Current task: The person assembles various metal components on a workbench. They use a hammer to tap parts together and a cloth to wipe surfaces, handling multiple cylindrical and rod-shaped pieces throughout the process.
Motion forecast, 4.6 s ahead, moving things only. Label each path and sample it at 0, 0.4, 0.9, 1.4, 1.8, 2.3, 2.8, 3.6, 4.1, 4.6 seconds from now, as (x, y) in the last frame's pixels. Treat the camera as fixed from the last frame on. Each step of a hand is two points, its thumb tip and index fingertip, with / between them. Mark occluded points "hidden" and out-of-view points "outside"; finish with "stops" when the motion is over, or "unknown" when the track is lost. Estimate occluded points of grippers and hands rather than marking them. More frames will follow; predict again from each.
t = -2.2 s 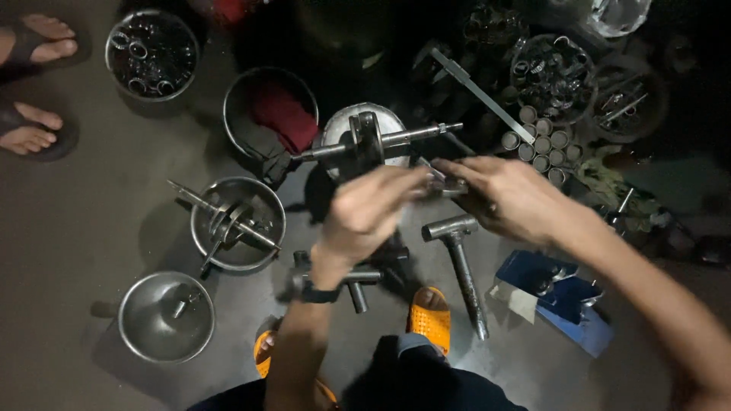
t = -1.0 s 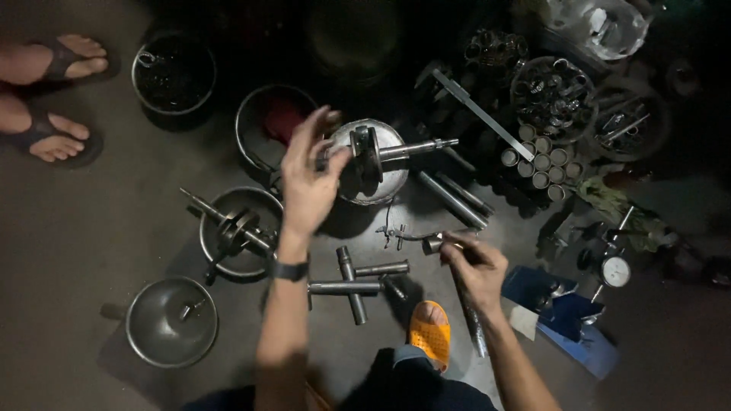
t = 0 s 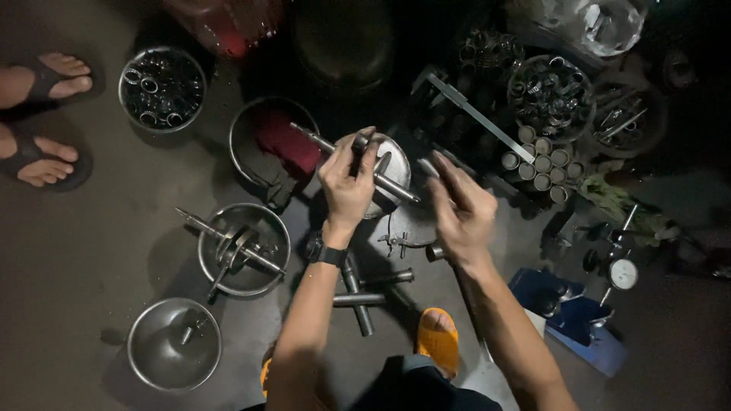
short steel piston pin: (428, 168) (378, 151) (374, 144) (374, 146) (375, 146) (376, 145) (378, 147) (445, 184) (443, 166) (391, 147)
left hand: (377, 139)/(376, 134) (374, 144)/(378, 134) (370, 142)/(378, 134) (370, 143)/(378, 138) (369, 148)/(376, 136) (370, 148)/(360, 125) (369, 148)/(365, 133) (382, 147)/(383, 139) (388, 149)/(385, 136) (379, 153)/(378, 140)
right hand: (431, 180)/(432, 164) (383, 166)/(390, 156) (382, 157)/(384, 148) (383, 156)/(387, 142) (379, 156)/(382, 140) (368, 148)/(377, 129) (368, 148)/(375, 135) (435, 183)/(444, 173) (442, 172)/(449, 154) (392, 151)/(396, 138)

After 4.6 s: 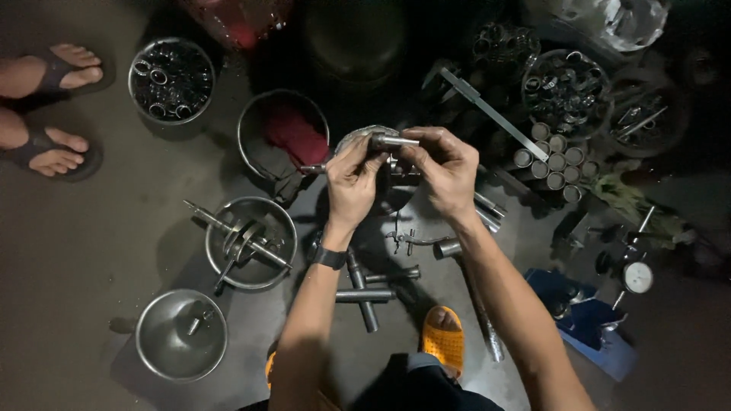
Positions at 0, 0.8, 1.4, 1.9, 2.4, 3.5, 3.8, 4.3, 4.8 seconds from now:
steel crankshaft with connecting rod: (383, 169) (379, 168) (378, 172) (378, 173) (378, 175) (250, 390) (278, 371) (298, 365) (297, 368)
short steel piston pin: (400, 142) (399, 141) (388, 162) (386, 159) (377, 137) (243, 384) (279, 351) (305, 338) (293, 344)
small steel hammer: (358, 296) (358, 296) (358, 296) (358, 296) hidden (321, 307) (330, 369) (440, 403) (364, 277)
left hand: (388, 148)/(387, 135) (382, 149)/(386, 132) (387, 157)/(391, 144) (401, 175)/(389, 144) (387, 155)/(383, 144) (251, 380)/(257, 376) (278, 357)/(287, 355) (313, 345)/(296, 343) (298, 351)/(299, 346)
right hand: (401, 146)/(405, 133) (395, 144)/(397, 131) (380, 189)/(377, 125) (374, 185)/(373, 134) (371, 160)/(373, 113) (357, 307)/(346, 292) (349, 377)/(335, 357) outside/(405, 351) (378, 285)/(364, 264)

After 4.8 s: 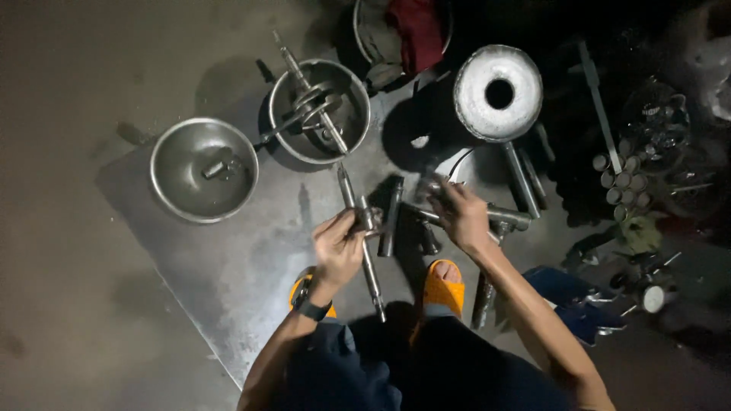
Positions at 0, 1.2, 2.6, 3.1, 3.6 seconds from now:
steel crankshaft with connecting rod: (361, 237) (386, 241) (360, 235) (354, 245) (395, 235)
short steel piston pin: (367, 213) (380, 258) (384, 222) (359, 235) (389, 228)
small steel hammer: (432, 194) (482, 190) (569, 269) (427, 190) (439, 208)
left hand: (367, 222)/(374, 217) (382, 254)/(394, 254) (375, 237)/(380, 222) (356, 236)/(362, 234) (394, 234)/(398, 227)
right hand: (441, 208)/(439, 182) (432, 253)/(409, 201) (582, 278)/(575, 261) (437, 202)/(426, 177) (381, 260)/(369, 196)

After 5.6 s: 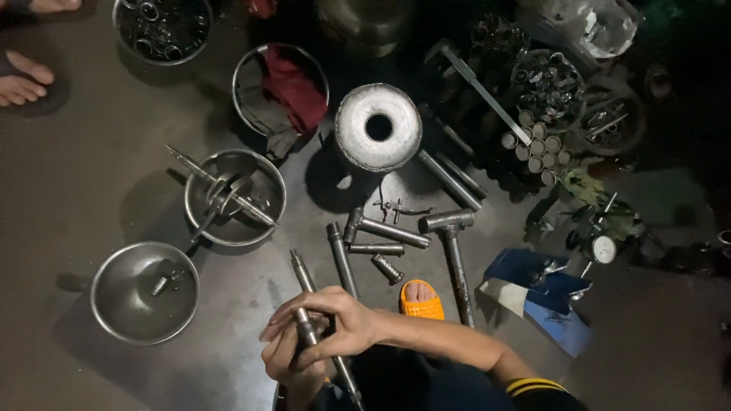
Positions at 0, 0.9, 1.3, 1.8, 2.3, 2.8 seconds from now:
steel crankshaft with connecting rod: (320, 326) (318, 326) (342, 263) (425, 96) (403, 110) (401, 113)
short steel piston pin: (306, 328) (303, 327) (349, 265) (413, 69) (398, 81) (399, 83)
left hand: (309, 331)/(319, 320) (307, 324)/(316, 322) (335, 285)/(343, 253) (413, 82)/(412, 89) (394, 94)/(392, 77) (377, 90)/(382, 107)
right hand: (301, 367)/(277, 318) (297, 364)/(270, 325) (325, 289)/(329, 230) (429, 56)/(411, 37) (415, 72)/(402, 56) (426, 58)/(394, 58)

